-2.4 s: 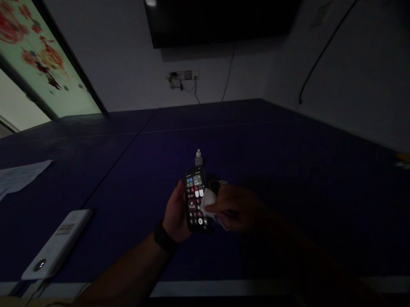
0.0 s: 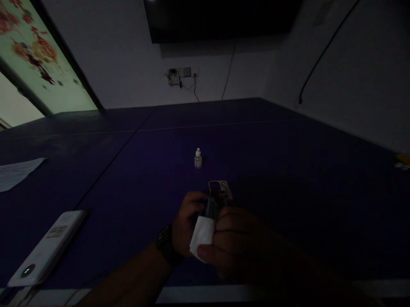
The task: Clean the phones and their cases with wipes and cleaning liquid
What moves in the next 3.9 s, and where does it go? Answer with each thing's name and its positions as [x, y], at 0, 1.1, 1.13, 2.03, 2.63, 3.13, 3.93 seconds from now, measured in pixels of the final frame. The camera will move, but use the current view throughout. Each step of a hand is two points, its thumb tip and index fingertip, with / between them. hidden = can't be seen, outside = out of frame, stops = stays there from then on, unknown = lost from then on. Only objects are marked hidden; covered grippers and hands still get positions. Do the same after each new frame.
blue smartphone: [209, 211] [211, 205] [204, 228] [206, 205] [204, 208] [205, 210] [199, 205]
white wipe: [202, 236] [204, 223] [206, 212] [225, 181] [236, 165] [230, 175] [202, 188]
left hand: [211, 243]/[203, 211] [208, 253]/[208, 208] [208, 252]/[207, 207] [193, 183]/[202, 174] [188, 184]/[218, 195] [188, 185]/[218, 193] [185, 182]/[209, 186]
right hand: [212, 248]/[197, 248] [211, 236]/[199, 231] [211, 230]/[199, 226] [217, 177]/[215, 172] [242, 158]/[235, 157] [231, 170]/[237, 160] [207, 208]/[195, 183]

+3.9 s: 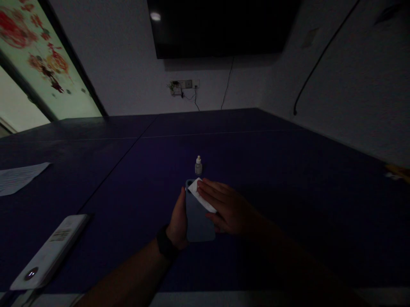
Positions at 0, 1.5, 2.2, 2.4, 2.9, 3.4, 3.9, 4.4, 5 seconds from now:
blue smartphone: [199, 211] [199, 210] [198, 208] [198, 208] [191, 203] [192, 205] [192, 205] [193, 202] [194, 202]
white wipe: [202, 194] [206, 193] [201, 208] [194, 233] [202, 213] [196, 227] [205, 216] [193, 222] [188, 221]
left hand: [186, 188]/[208, 193] [188, 188]/[208, 195] [186, 188]/[208, 193] [187, 188]/[212, 194] [176, 186]/[201, 187] [179, 187]/[202, 190] [177, 186]/[201, 188] [179, 186]/[202, 188] [180, 187]/[203, 190]
right hand: [206, 214]/[195, 190] [207, 199]/[198, 189] [200, 216]/[196, 215] [196, 233]/[194, 234] [205, 223]/[199, 223] [204, 229]/[200, 230] [207, 224]/[204, 227] [200, 227]/[194, 225] [196, 231]/[189, 225]

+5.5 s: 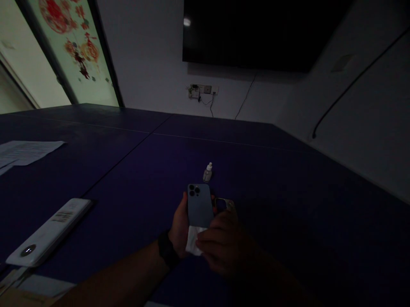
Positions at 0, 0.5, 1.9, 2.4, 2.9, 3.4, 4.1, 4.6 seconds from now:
white wipe: [195, 240] [191, 237] [207, 222] [198, 215] [201, 216] [200, 210] [208, 209] [202, 208]
right hand: [198, 248]/[193, 247] [198, 243]/[192, 241] [208, 244]/[197, 225] [206, 247]/[194, 215] [208, 248]/[198, 218] [204, 253]/[196, 215] [208, 247]/[200, 213] [208, 243]/[203, 211]

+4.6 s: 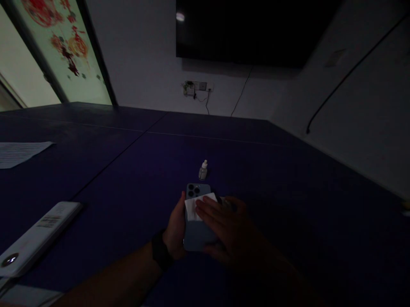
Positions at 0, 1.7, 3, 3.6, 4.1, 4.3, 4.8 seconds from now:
white wipe: [197, 207] [205, 201] [195, 210] [196, 220] [189, 243] [193, 224] [203, 219]
right hand: [204, 243]/[198, 210] [211, 229]/[199, 204] [197, 264]/[189, 217] [198, 270]/[188, 228] [201, 285]/[186, 240] [203, 272]/[191, 229] [205, 257]/[195, 221]

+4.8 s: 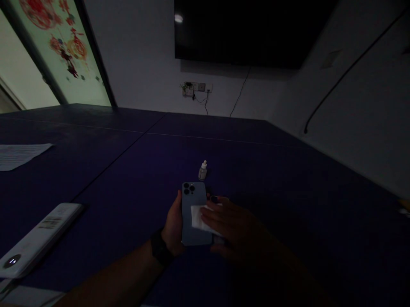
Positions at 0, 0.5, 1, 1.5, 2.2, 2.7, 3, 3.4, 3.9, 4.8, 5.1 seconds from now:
blue smartphone: [195, 214] [197, 216] [199, 219] [200, 219] [204, 228] [201, 222] [199, 217] [195, 214] [194, 214] [196, 215] [197, 216]
white wipe: [202, 218] [193, 221] [202, 199] [202, 215] [202, 206] [196, 215] [198, 229] [204, 230] [195, 234] [206, 218] [209, 214]
left hand: [183, 190]/[206, 196] [185, 191]/[208, 199] [187, 193]/[208, 198] [188, 193]/[210, 200] [196, 198]/[218, 211] [190, 194]/[209, 208] [187, 192]/[211, 203] [181, 188]/[209, 198] [180, 188]/[209, 197] [182, 188]/[210, 199] [183, 190]/[210, 199]
right hand: [204, 256]/[195, 221] [206, 246]/[193, 218] [209, 233]/[198, 205] [208, 241]/[195, 212] [206, 231]/[194, 202] [201, 249]/[189, 220] [205, 262]/[189, 231] [210, 254]/[200, 236] [211, 256]/[197, 233] [213, 240]/[202, 225] [214, 232]/[201, 217]

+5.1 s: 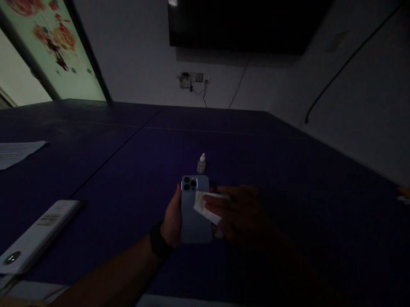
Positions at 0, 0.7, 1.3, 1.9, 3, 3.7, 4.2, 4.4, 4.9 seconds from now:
blue smartphone: [195, 209] [195, 209] [198, 218] [193, 207] [188, 209] [191, 206] [187, 209] stops
white wipe: [208, 207] [201, 208] [197, 196] [237, 182] [243, 190] [243, 187] [261, 192] stops
left hand: [181, 184]/[209, 192] [182, 185]/[208, 190] [187, 189]/[213, 203] [181, 181]/[209, 191] [188, 196]/[184, 190] [205, 203]/[187, 198] [173, 181]/[170, 185] [170, 176]/[174, 172] [173, 179]/[174, 170]
right hand: [213, 224]/[200, 210] [203, 235]/[195, 206] [210, 208]/[195, 198] [246, 177]/[236, 179] [251, 188]/[252, 187] [243, 185]/[246, 184] [226, 186]/[223, 184] [230, 183]/[222, 177] [231, 182]/[222, 178]

